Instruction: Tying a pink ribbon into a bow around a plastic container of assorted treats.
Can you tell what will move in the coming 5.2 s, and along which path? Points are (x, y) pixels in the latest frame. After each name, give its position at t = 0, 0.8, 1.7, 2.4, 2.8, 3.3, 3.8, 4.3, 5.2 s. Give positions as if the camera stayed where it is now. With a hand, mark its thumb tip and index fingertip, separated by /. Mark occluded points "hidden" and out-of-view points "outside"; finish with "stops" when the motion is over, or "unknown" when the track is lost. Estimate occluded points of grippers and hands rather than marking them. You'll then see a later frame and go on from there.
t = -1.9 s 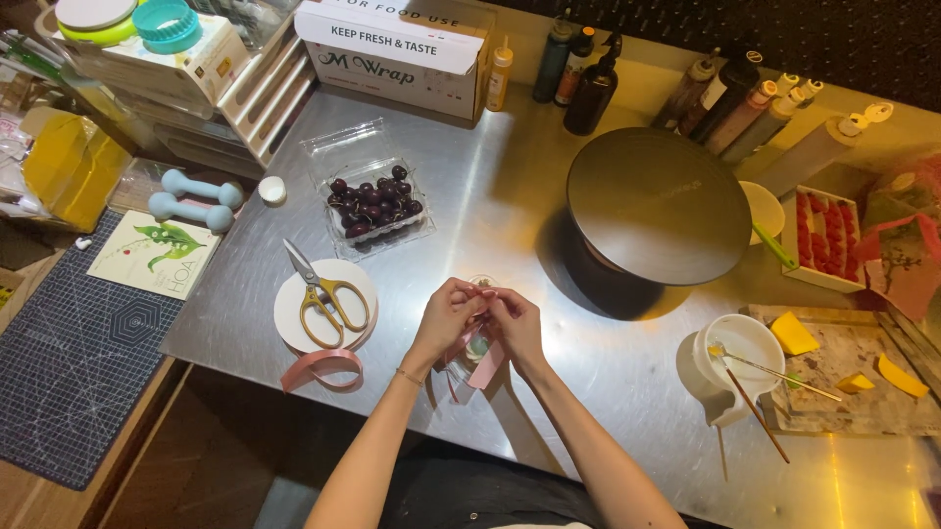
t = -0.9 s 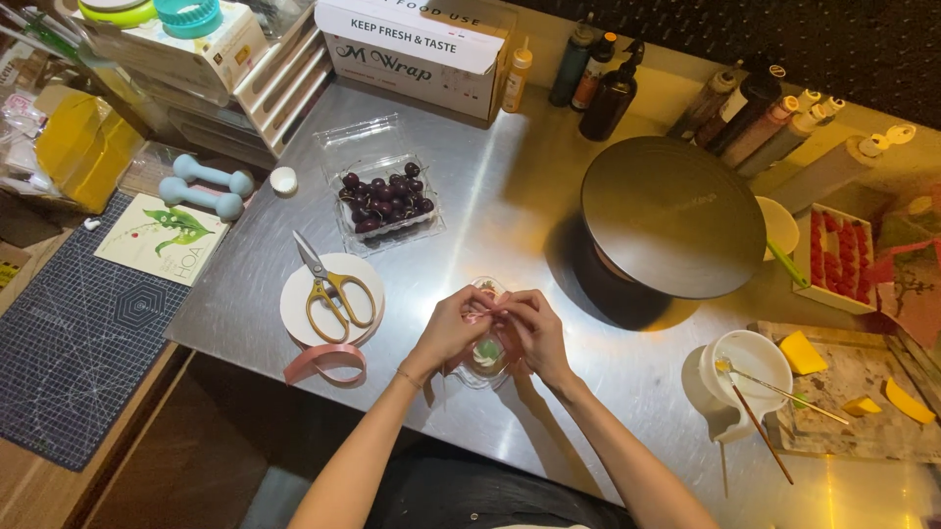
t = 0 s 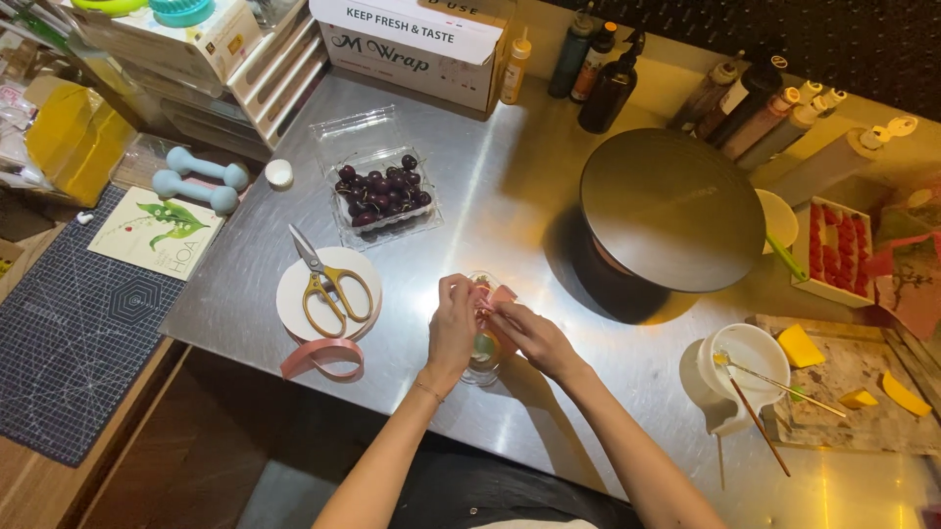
length of pink satin ribbon: (485, 301) (483, 316) (488, 325) (483, 315) (485, 318) (485, 318) (473, 316) (469, 305) (469, 304)
gold-handled scissors: (322, 276) (322, 276) (322, 276) (322, 276) (322, 276) (320, 277) (424, 322) (463, 373) (442, 337)
left hand: (476, 292)/(472, 286) (446, 283)/(439, 284) (487, 289)/(481, 303) (472, 270)/(475, 287) (436, 281)/(434, 276) (393, 390)/(392, 375) (410, 320)/(416, 308) (412, 296)/(417, 291) (412, 285)/(412, 282)
right hand: (508, 331)/(494, 313) (528, 350)/(524, 330) (546, 333)/(541, 328) (522, 307)/(504, 317) (529, 315)/(525, 303) (327, 297)/(334, 266) (415, 354)/(416, 317) (459, 385)/(450, 383) (440, 340)/(433, 363)

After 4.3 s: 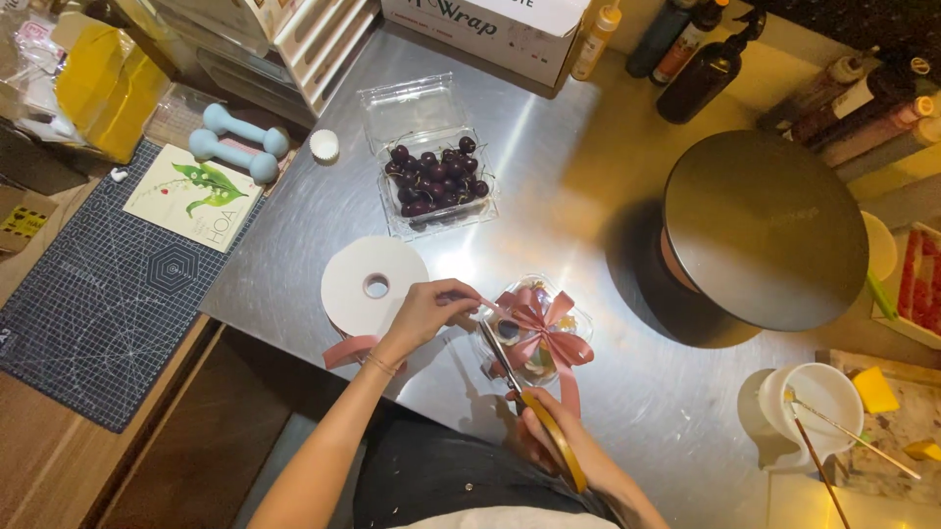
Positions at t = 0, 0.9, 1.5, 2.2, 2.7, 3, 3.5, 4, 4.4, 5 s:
length of pink satin ribbon: (541, 329) (546, 332) (548, 337) (551, 346) (546, 342) (551, 348) (544, 336) (540, 326) (547, 334) (543, 319)
gold-handled scissors: (526, 400) (508, 359) (503, 353) (530, 358) (673, 408) (627, 433) (610, 433) (626, 439) (623, 430) (585, 383)
small pink ribbon scrap: hidden hidden hidden (445, 274) (434, 256) stops
left hand: (474, 306)/(478, 300) (475, 296)/(473, 289) (473, 292)/(453, 281) (455, 276)/(451, 275) (541, 401)/(547, 373) (542, 375)/(544, 355) (513, 381)/(511, 382) (536, 404)/(538, 400) (519, 397)/(510, 388) (500, 390)/(511, 374)
right hand: (522, 412)/(508, 404) (507, 364)/(492, 382) (502, 357)/(487, 351) (547, 354)/(501, 392) (689, 424)/(655, 384) (636, 455)/(608, 406) (627, 455)/(587, 425) (652, 461)/(603, 437) (650, 435)/(603, 436) (599, 383)/(586, 407)

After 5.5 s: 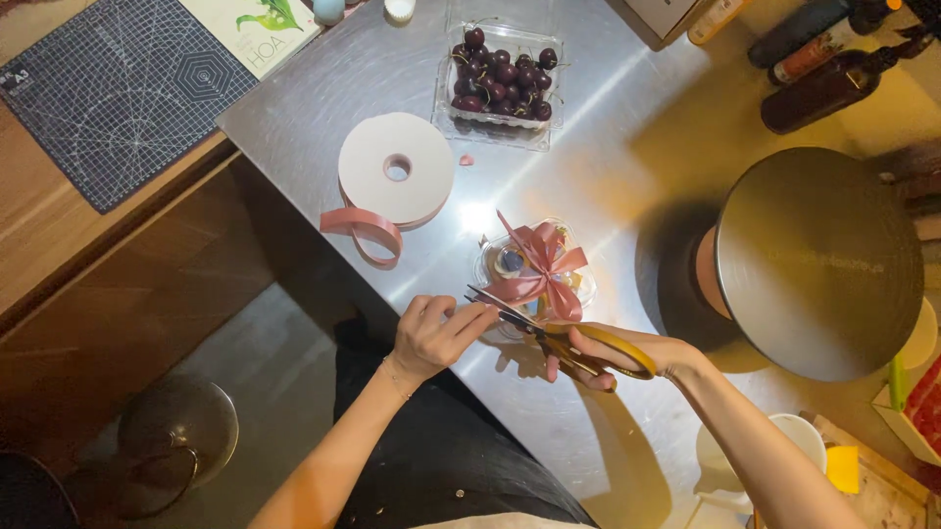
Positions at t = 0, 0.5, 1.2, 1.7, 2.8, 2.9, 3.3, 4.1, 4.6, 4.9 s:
clear plastic container of treats: (534, 278) (534, 278) (534, 278) (534, 278) (534, 278) (534, 278) (517, 307) (525, 312) (420, 263) (173, 175)
length of pink satin ribbon: (544, 275) (546, 276) (546, 274) (539, 271) (538, 299) (538, 299) (542, 310) (545, 295) (469, 242) (294, 159)
gold-handled scissors: (550, 335) (547, 332) (533, 329) (520, 327) (635, 323) (632, 326) (624, 324) stops
left hand: (475, 320)/(492, 305) (471, 316)/(490, 304) (474, 314)/(488, 302) (476, 320)/(486, 310) (478, 178)/(482, 173) (483, 182)/(484, 176) (493, 270)/(494, 261) (481, 289)/(486, 293) (384, 276)/(404, 271) (218, 221)/(248, 212)
right hand: (571, 333)/(558, 382) (572, 326)/(562, 384) (568, 326)/(540, 379) (562, 320)/(527, 389) (622, 346)/(659, 333) (628, 348)/(650, 342) (550, 364)/(538, 351) (568, 340)/(563, 330) (511, 316)/(522, 270) (346, 207)/(364, 179)

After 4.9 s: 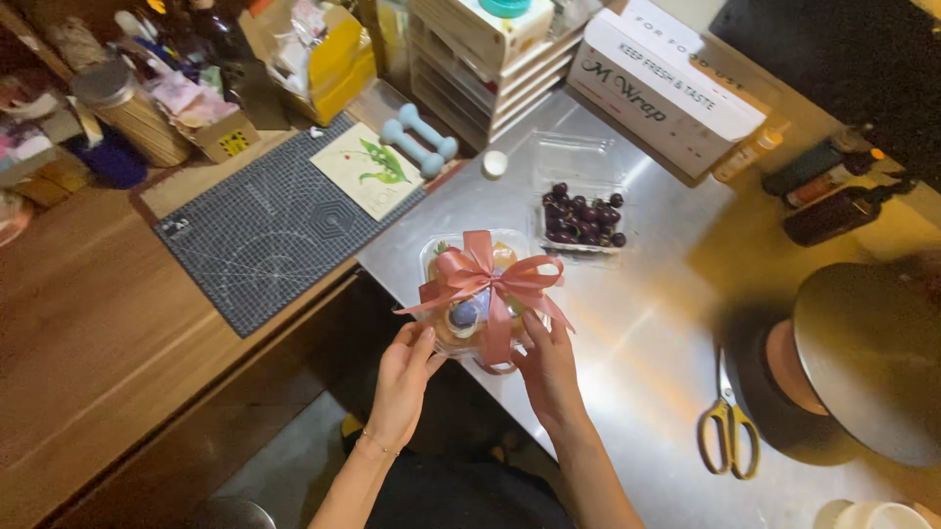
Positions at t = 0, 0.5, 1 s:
clear plastic container of treats: (479, 298) (195, 209) (205, 212)
length of pink satin ribbon: (490, 281) (284, 226) (268, 229)
left hand: (428, 332)/(444, 324) (249, 282)/(257, 276) (250, 275)/(253, 277)
right hand: (533, 316)/(528, 293) (313, 242)/(318, 228) (289, 235)/(296, 222)

